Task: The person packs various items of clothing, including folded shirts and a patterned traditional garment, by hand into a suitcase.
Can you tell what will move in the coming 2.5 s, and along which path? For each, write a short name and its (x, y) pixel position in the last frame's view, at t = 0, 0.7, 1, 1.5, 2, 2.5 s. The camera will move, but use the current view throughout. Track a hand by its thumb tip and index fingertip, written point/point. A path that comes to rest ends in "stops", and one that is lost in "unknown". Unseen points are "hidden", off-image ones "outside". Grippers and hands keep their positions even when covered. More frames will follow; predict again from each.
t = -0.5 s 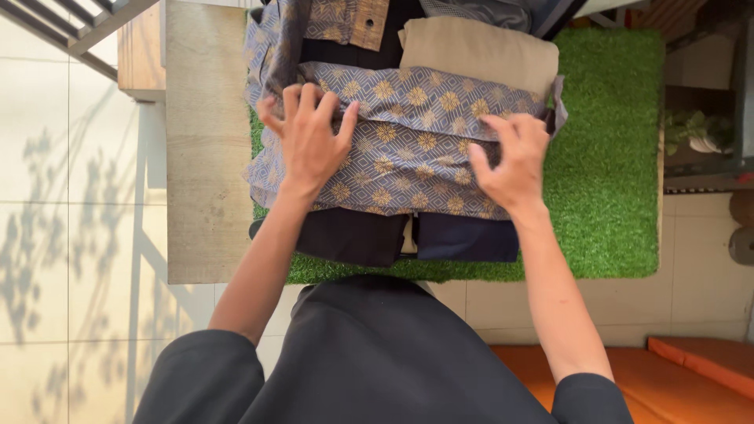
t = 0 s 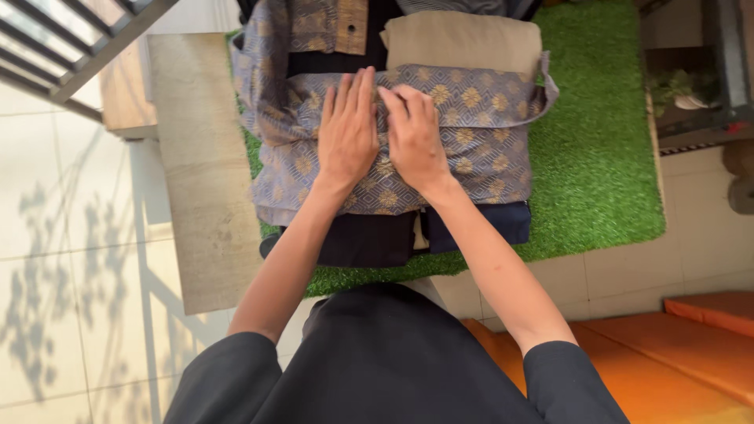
blue and gold patterned batik shirt: (391, 139) (389, 142) (384, 149) (369, 153) (397, 149) (369, 152)
left hand: (371, 107)/(367, 70) (402, 136)/(390, 87) (484, 146)/(490, 96) (501, 156)/(508, 112) (525, 156)/(506, 119) (511, 144)/(503, 108)
right hand: (390, 119)/(383, 91) (484, 130)/(504, 96) (506, 152)/(515, 108) (525, 156)/(529, 156) (542, 128)/(557, 94) (490, 144)/(491, 123)

